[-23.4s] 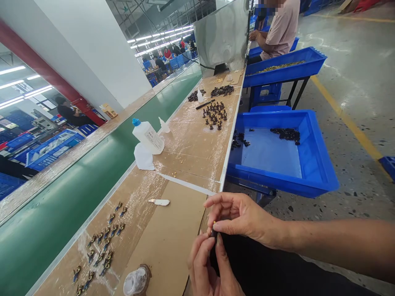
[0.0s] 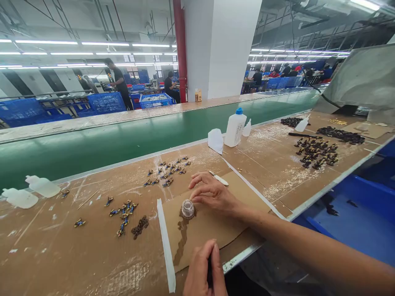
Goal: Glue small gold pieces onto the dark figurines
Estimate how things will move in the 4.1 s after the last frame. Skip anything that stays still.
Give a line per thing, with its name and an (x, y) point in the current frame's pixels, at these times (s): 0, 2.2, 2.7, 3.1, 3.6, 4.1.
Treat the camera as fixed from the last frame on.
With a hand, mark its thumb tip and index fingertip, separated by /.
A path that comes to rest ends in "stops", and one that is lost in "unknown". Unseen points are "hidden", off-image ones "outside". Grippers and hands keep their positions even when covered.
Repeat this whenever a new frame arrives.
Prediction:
small gold piece: hidden (232, 200) (236, 194) (231, 207) (222, 226) (222, 230)
right hand: (192, 199)/(192, 202) (233, 201)/(236, 204) (237, 194)/(237, 195) (233, 205)/(234, 208) (226, 222)/(224, 225) (225, 224)/(221, 227)

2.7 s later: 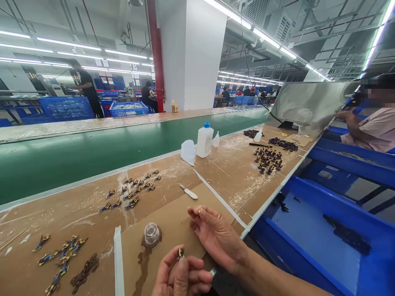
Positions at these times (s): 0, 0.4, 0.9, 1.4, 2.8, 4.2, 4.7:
small gold piece: (199, 210) (192, 227) (182, 252) (182, 256) (181, 259) hidden hidden
right hand: (200, 211)/(201, 212) (194, 225)/(195, 228) (187, 246)/(184, 251) (185, 249)/(181, 254) (185, 252)/(182, 257) (190, 247)/(186, 252) (193, 248)/(190, 256)

